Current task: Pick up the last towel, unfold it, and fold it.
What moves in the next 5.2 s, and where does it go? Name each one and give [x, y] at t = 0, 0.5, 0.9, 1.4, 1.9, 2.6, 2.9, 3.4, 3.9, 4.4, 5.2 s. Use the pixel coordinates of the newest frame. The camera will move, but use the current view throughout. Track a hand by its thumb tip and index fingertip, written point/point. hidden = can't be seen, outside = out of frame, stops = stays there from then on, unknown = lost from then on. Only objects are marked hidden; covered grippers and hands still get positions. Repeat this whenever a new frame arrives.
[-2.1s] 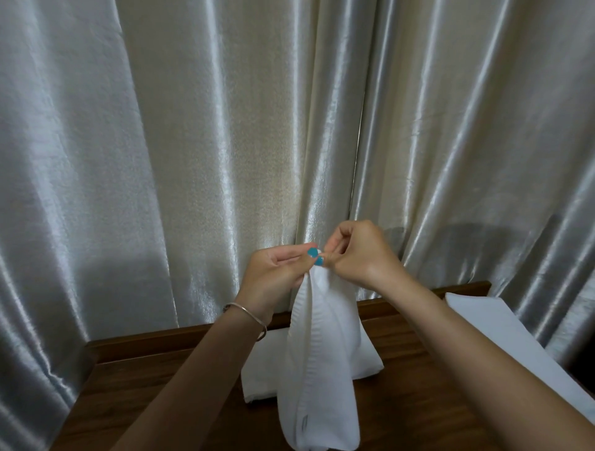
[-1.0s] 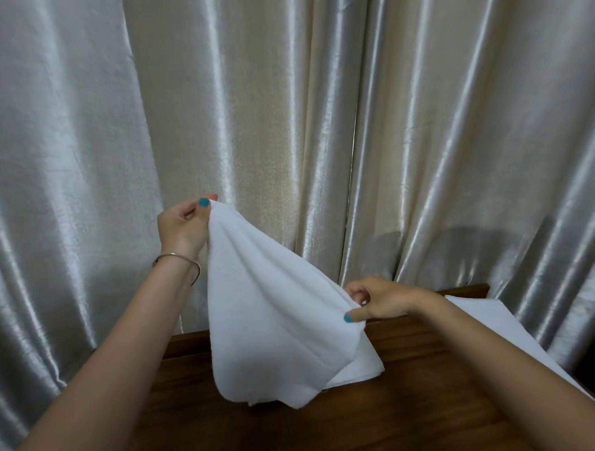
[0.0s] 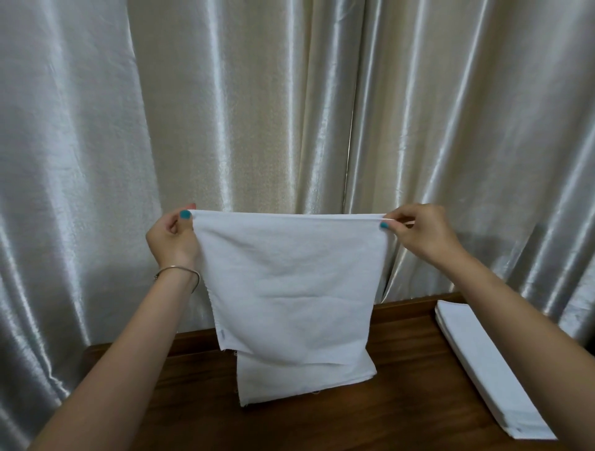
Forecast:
white towel: [291, 286] [304, 299] [317, 302] [327, 375] [321, 391] [314, 397] [315, 395] [316, 396] [313, 385] [312, 360] [310, 356]
left hand: [185, 217]/[189, 207] [194, 227]/[203, 219] [206, 248]/[212, 242] [232, 297]/[234, 295] [287, 363]/[275, 341] [270, 440]/[259, 407] outside outside [244, 448]/[256, 436] [249, 358]/[246, 369] [254, 338]/[246, 339]
right hand: [384, 219]/[384, 218] [402, 219]/[401, 220] [410, 231]/[411, 230] [388, 275]/[389, 279] [350, 352]/[351, 329] [380, 417]/[395, 393] [394, 438]/[411, 418] [405, 447]/[419, 423] [403, 420]/[393, 406] [377, 339]/[379, 338] [354, 325]/[362, 328]

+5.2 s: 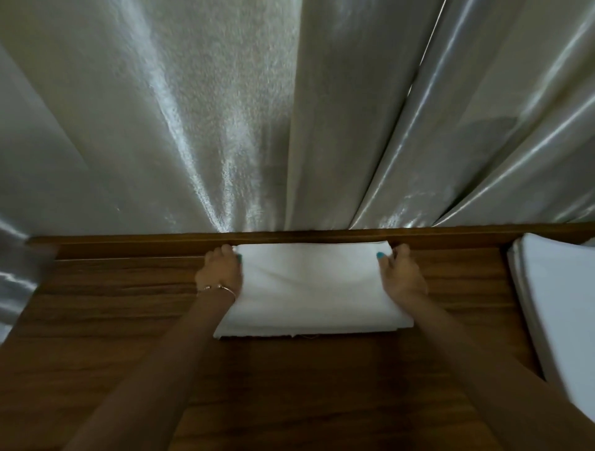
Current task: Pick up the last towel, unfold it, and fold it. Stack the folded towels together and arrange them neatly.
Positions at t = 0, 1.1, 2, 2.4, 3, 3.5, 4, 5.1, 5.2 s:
white towel: [312, 285] [320, 274] [296, 288] [301, 286] [299, 288] [302, 290] [304, 291] outside outside
folded white towel: [209, 298] [209, 298] [209, 298] [209, 298] hidden hidden [298, 335] outside outside
left hand: [237, 253]/[229, 251] [296, 280]/[282, 260] [233, 296]/[208, 251] [286, 273]/[270, 250] [290, 291]/[267, 252] [277, 282]/[261, 253] [257, 289]/[231, 290] outside outside
right hand: [383, 253]/[393, 256] [404, 267]/[396, 262] [373, 255]/[382, 251] [313, 267]/[329, 250] [346, 273]/[371, 245] [344, 274]/[368, 246] [353, 281]/[377, 284] outside outside

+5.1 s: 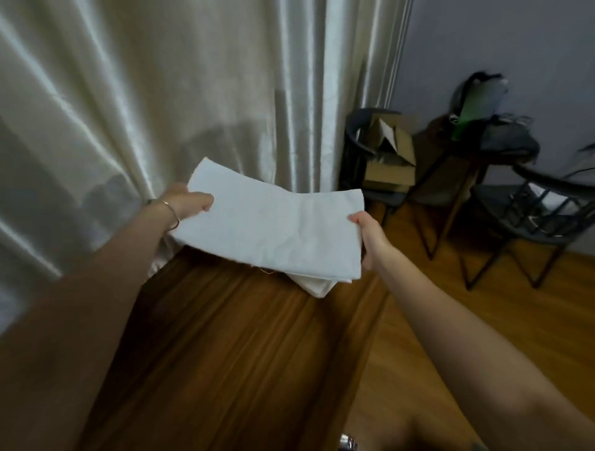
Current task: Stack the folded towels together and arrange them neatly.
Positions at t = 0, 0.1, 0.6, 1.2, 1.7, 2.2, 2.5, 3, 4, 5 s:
white towel: [274, 226] [286, 212] [293, 222] [291, 233] [289, 230] [290, 232] [288, 228] [287, 230] [297, 220] [297, 224]
folded white towel: [270, 266] [282, 241] hidden hidden hidden hidden hidden hidden hidden hidden
stack of folded white towels: [311, 285] [311, 285] [311, 285] [311, 285] [311, 285] [311, 285] [292, 265] [302, 271] [331, 263] hidden
left hand: [210, 204]/[207, 205] [237, 179]/[230, 176] [257, 180]/[250, 178] [251, 202]/[247, 188] [298, 201]/[282, 188] [296, 199]/[280, 186] [280, 221]/[235, 214] [286, 231]/[258, 245] [287, 225]/[274, 235] [275, 196]/[251, 190]
right hand: [345, 217]/[338, 221] [348, 216]/[343, 221] [330, 236]/[332, 241] [331, 246]/[339, 249] [309, 229]/[319, 210] [309, 233]/[318, 215] [304, 244]/[322, 211] [310, 246]/[316, 212] [325, 233]/[322, 201] [295, 216]/[287, 202]

